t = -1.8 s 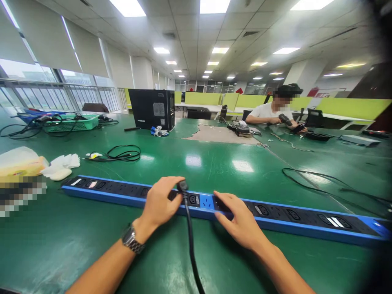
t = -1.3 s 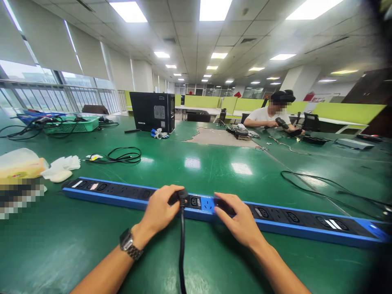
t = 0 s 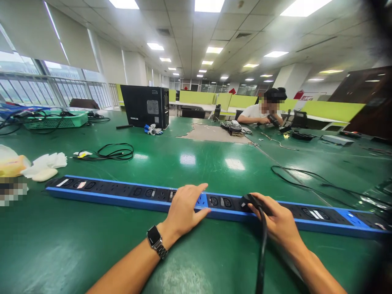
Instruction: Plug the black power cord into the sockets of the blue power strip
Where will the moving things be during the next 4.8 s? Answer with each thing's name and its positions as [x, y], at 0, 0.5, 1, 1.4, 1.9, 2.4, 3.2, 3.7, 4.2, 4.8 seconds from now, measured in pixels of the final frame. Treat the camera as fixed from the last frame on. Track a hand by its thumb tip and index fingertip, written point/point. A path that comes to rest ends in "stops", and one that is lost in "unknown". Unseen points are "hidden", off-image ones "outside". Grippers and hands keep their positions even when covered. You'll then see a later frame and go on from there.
black power cord with plug: [265, 233] [265, 233] [210, 232] [213, 230] [162, 230] [152, 229] [197, 234] [252, 232] [268, 233] [227, 232]
left hand: [208, 211]/[208, 187] [250, 213]/[251, 195] [195, 199]/[200, 191] [202, 213]/[204, 187] [157, 207]/[153, 179] [162, 193]/[164, 184] [194, 211]/[197, 183] [197, 211]/[198, 184] [241, 214]/[244, 196] [212, 196]/[221, 186]
right hand: [249, 204]/[247, 196] [250, 210]/[244, 196] [247, 208]/[246, 195] [212, 208]/[209, 190] [168, 196]/[165, 189] [209, 196]/[210, 189] [203, 205]/[199, 193] [238, 201]/[235, 194] [248, 207]/[242, 198] [246, 210]/[244, 194]

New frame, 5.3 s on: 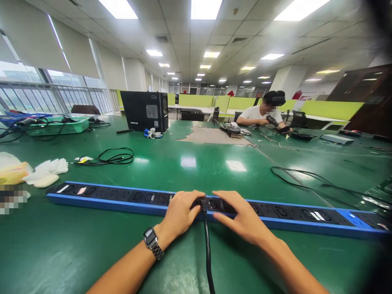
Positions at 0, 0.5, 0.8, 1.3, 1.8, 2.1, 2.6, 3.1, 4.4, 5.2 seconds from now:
black power cord with plug: [207, 235] [199, 228] [158, 233] [154, 229] [201, 237] [203, 237] [268, 238] [264, 240] [171, 231] [192, 234]
left hand: [199, 206]/[207, 197] [155, 207]/[151, 181] [152, 205]/[151, 187] [166, 196]/[168, 186] [199, 208]/[204, 195] [194, 213]/[195, 187] [198, 215]/[196, 188] [249, 210]/[255, 199] [158, 210]/[157, 184] [187, 202]/[193, 193]
right hand: [216, 212]/[212, 194] [194, 195]/[188, 185] [164, 199]/[161, 194] [224, 195]/[223, 191] [223, 203]/[221, 197] [203, 202]/[202, 193] [246, 207]/[243, 198] [241, 220]/[241, 196] [172, 196]/[170, 189] [224, 201]/[224, 196]

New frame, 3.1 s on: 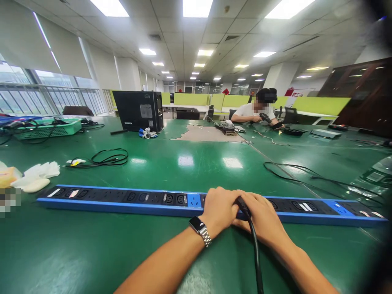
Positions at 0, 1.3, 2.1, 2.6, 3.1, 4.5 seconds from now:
black power cord with plug: [254, 234] [163, 231] [184, 232] [197, 235] [255, 229] [198, 231]
left hand: [239, 205]/[245, 195] [151, 211]/[150, 184] [179, 201]/[185, 191] [192, 209]/[196, 190] [191, 214]/[189, 186] [190, 201]/[195, 193]
right hand: [233, 215]/[233, 192] [165, 196]/[162, 189] [216, 198]/[216, 193] [201, 206]/[200, 192] [235, 199]/[235, 193] [232, 213]/[235, 193]

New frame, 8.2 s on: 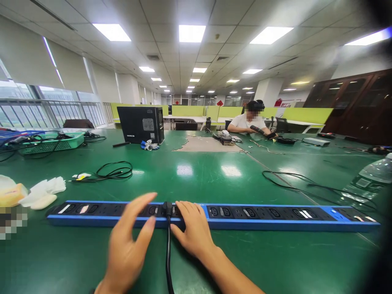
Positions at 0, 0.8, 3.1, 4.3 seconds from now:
black power cord with plug: [168, 243] [205, 242] [200, 239] [258, 234]
left hand: [159, 217]/[159, 203] [198, 211]/[205, 203] [195, 219]/[195, 202] [201, 218]/[202, 205]
right hand: [174, 224]/[174, 204] [225, 197]/[221, 200] [228, 217]/[222, 199] [247, 211]/[239, 203]

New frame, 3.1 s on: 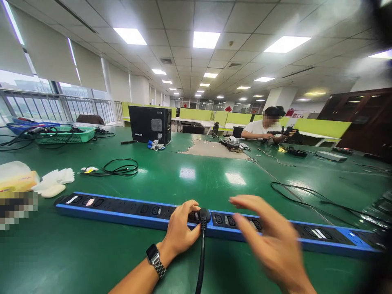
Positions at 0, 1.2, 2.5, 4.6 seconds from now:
black power cord with plug: [203, 246] [265, 249] [255, 250] [184, 237]
left hand: [199, 224]/[200, 207] [205, 224]/[207, 211] [244, 215]/[249, 204] [187, 205]/[188, 194]
right hand: [236, 227]/[230, 207] [254, 222]/[246, 212] [243, 234]/[244, 215] [270, 225]/[249, 205]

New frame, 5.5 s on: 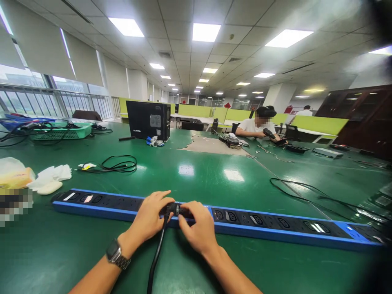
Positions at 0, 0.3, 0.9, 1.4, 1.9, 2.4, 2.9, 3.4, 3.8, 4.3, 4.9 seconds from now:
black power cord with plug: [160, 243] [159, 244] [208, 243] [210, 244] [211, 246] [258, 249] [252, 247] [256, 249] [267, 253] [265, 256] [230, 248]
left hand: [169, 212]/[175, 202] [163, 216]/[174, 191] [168, 221]/[174, 195] [183, 220]/[188, 204] [203, 217]/[211, 205] [248, 217]/[250, 209] [240, 212]/[242, 206] [246, 215]/[243, 209] [250, 219]/[248, 212] [252, 228]/[249, 215] [173, 221]/[167, 201]
right hand: [182, 216]/[179, 211] [169, 217]/[165, 200] [209, 212]/[207, 205] [218, 217]/[211, 205] [256, 203]/[252, 205] [257, 206]/[254, 205] [257, 207]/[252, 206] [256, 206]/[252, 207] [255, 207]/[252, 208] [258, 216]/[250, 212] [207, 206]/[207, 201]

